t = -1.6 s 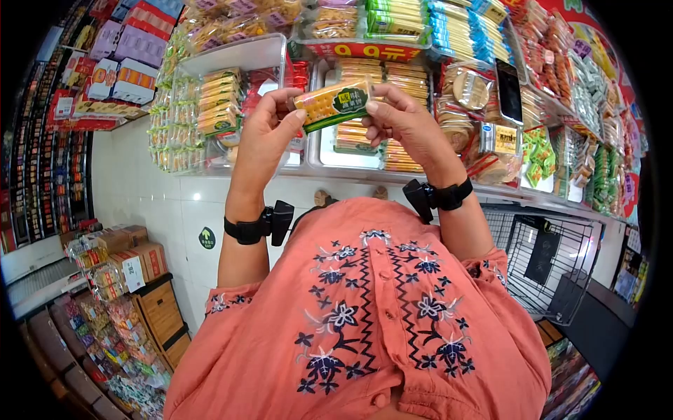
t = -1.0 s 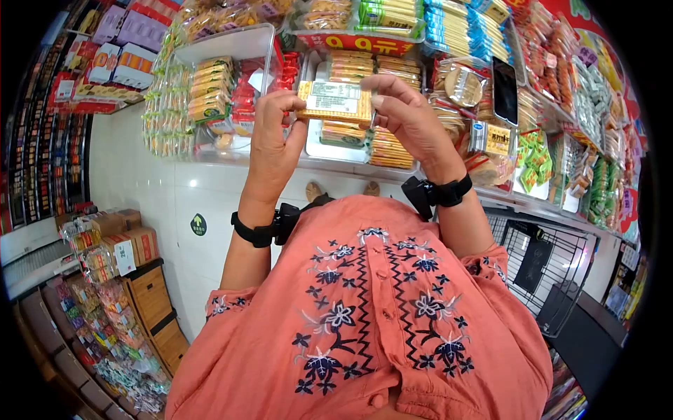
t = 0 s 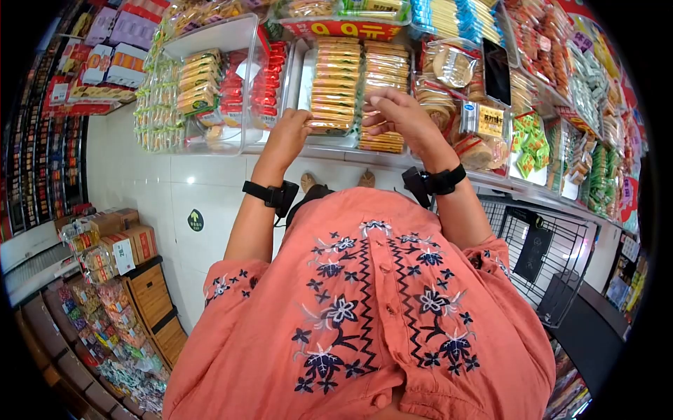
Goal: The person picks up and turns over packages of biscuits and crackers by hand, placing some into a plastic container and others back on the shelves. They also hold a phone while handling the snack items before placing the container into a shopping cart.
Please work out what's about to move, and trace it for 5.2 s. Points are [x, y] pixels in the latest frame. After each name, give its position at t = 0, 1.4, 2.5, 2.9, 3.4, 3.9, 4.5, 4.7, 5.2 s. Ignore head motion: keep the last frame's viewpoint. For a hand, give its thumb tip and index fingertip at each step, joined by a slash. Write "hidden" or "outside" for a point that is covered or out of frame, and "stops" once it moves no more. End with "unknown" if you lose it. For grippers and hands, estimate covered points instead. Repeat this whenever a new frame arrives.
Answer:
yellow and green cracker packet: [197, 103] [197, 103] [196, 120] [201, 122] [200, 130] [184, 112] [232, 109] [251, 96] [288, 86]
left hand: [309, 128]/[308, 116] [176, 110]/[175, 104] [188, 110]/[189, 108] [194, 126]/[198, 116] [196, 129]/[201, 119] [174, 113]/[179, 114] [217, 111]/[228, 93] [233, 107]/[236, 88] [264, 106]/[261, 86]
right hand: [374, 98]/[366, 99] [285, 98]/[280, 104] [246, 106]/[243, 109] [248, 104]/[244, 107] [264, 101]/[260, 104] [231, 100]/[232, 102] [243, 99]/[245, 94] [270, 93]/[270, 84] [316, 88]/[309, 75]

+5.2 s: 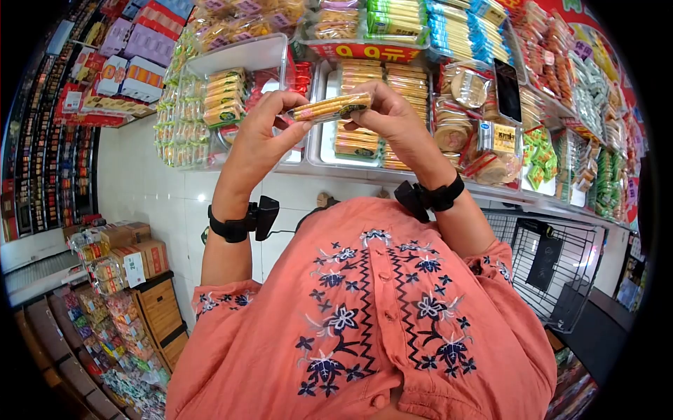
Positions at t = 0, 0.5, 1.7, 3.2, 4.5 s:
yellow and green cracker packet: [330, 107] [348, 113] [364, 120] [362, 136] [358, 160]
left hand: [310, 126]/[305, 106] [323, 128]/[324, 110] [346, 137]/[344, 121] [356, 142]/[351, 130] [349, 157]/[350, 147]
right hand: [357, 111]/[349, 98] [376, 117]/[369, 105] [403, 123]/[390, 105] [395, 137]/[389, 131] [400, 136]/[391, 131]

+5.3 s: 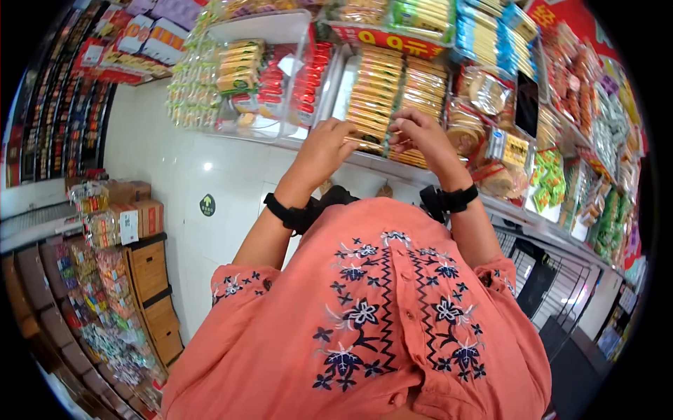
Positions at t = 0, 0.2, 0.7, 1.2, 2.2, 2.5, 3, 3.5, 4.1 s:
yellow and green cracker packet: [236, 83] [236, 83] [236, 83] [236, 85] [240, 100] [240, 103] [239, 110] [239, 71] [340, 75]
left hand: [354, 144]/[355, 129] [304, 122]/[305, 109] [217, 81]/[217, 74] [227, 81]/[230, 75] [232, 106]/[232, 90] [232, 110]/[234, 93] [229, 106]/[234, 98] [221, 80]/[220, 61] [307, 84]/[315, 66]
right hand: [399, 120]/[393, 118] [389, 110]/[383, 111] [359, 98]/[353, 99] [342, 96]/[338, 98] [349, 101]/[343, 101] [354, 101]/[350, 102] [355, 96]/[350, 98] [329, 88]/[325, 82] [383, 88]/[370, 69]

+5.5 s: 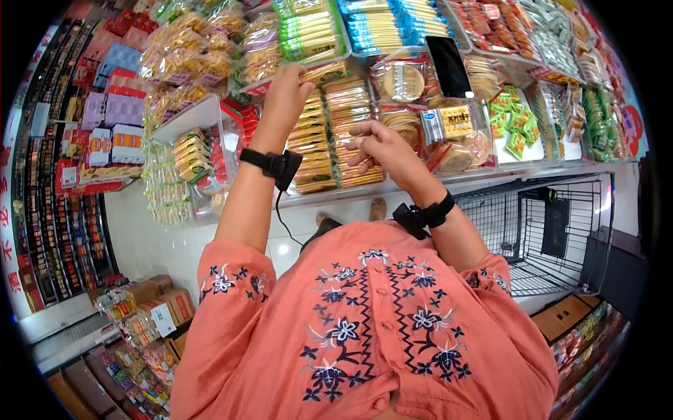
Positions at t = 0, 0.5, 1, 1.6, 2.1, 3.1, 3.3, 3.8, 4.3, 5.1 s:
yellow and green cracker packet: [324, 73] [346, 79] stops
yellow and green cracker packet: [195, 170] [195, 170] [195, 170] [195, 170] [195, 170] [195, 170] [195, 170] [198, 175] [184, 166] [238, 162]
left hand: [311, 83]/[302, 71] [333, 85]/[330, 73] [329, 85]/[316, 71] [327, 80]/[315, 79] [325, 80]/[311, 77] [173, 174]/[170, 167] [185, 177]/[184, 168] [189, 179]/[189, 173] [174, 183]/[166, 171] [213, 188]/[203, 172]
right hand: [359, 140]/[351, 132] [377, 146]/[371, 142] [381, 142]/[373, 140] [376, 142]/[369, 141] [366, 149]/[361, 148] [291, 152]/[291, 150] [286, 151]/[286, 150] [277, 158]/[278, 157] [218, 171]/[221, 147] [249, 163]/[238, 149]

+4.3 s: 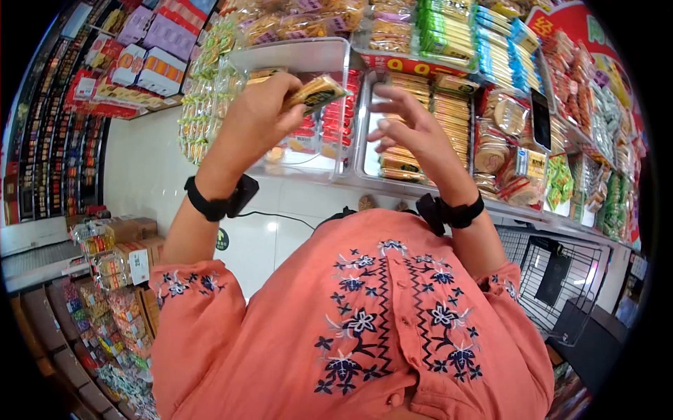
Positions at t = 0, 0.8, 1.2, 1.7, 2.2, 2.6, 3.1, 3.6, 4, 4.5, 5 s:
yellow and green cracker packet: [402, 176] [402, 176] [402, 176] [402, 176] [402, 176] [404, 173] [405, 171] [436, 139] [466, 91] [471, 86] [458, 85]
yellow and green cracker packet: [314, 94] [400, 121] [435, 122] [447, 121] [451, 121] [453, 130] [465, 131] [488, 125] [515, 140] [517, 145] [508, 139]
left hand: [301, 108]/[295, 88] [367, 135]/[367, 111] [408, 130]/[415, 109] [433, 125]/[421, 96] [414, 127]/[405, 113] [406, 173]/[405, 164] [406, 171]/[408, 165] [434, 141]/[431, 127] [465, 94]/[469, 85] [462, 93]/[469, 80] [448, 84]/[432, 77]
right hand: [384, 120]/[377, 96] [429, 129]/[417, 109] [462, 132]/[449, 107] [475, 126]/[462, 119] [472, 123]/[468, 124] [469, 133]/[472, 138] [482, 134]/[480, 135] [508, 133]/[499, 128] [532, 151]/[524, 143] [532, 155]/[524, 149] [524, 147]/[516, 141]

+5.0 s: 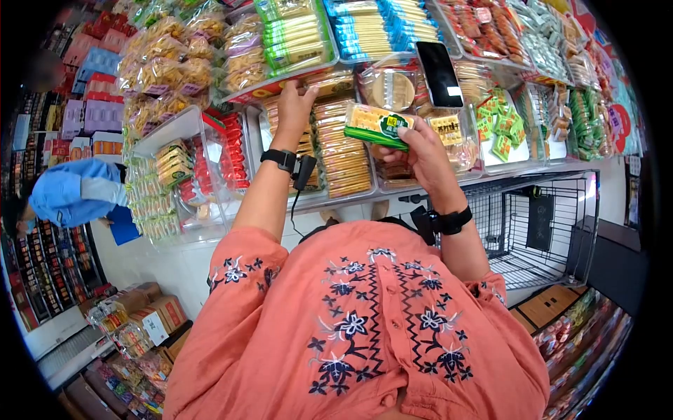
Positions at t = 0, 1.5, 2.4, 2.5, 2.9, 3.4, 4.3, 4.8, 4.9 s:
yellow and green cracker packet: [379, 127] [296, 190] [297, 200] stops
left hand: [315, 87]/[301, 87] [286, 203]/[281, 189] [281, 168]/[268, 154] [286, 157]/[273, 141] [283, 153]/[269, 138] [285, 137]/[274, 126] [288, 209]/[271, 183] [290, 199]/[269, 172] [288, 196]/[269, 165]
right hand: [402, 128]/[393, 123] [316, 187]/[312, 180] [304, 152]/[303, 137] [302, 147]/[300, 133] [300, 143]/[300, 138] [299, 142]/[298, 135] [299, 148]/[297, 136] [301, 144]/[300, 132] [302, 144]/[302, 132]

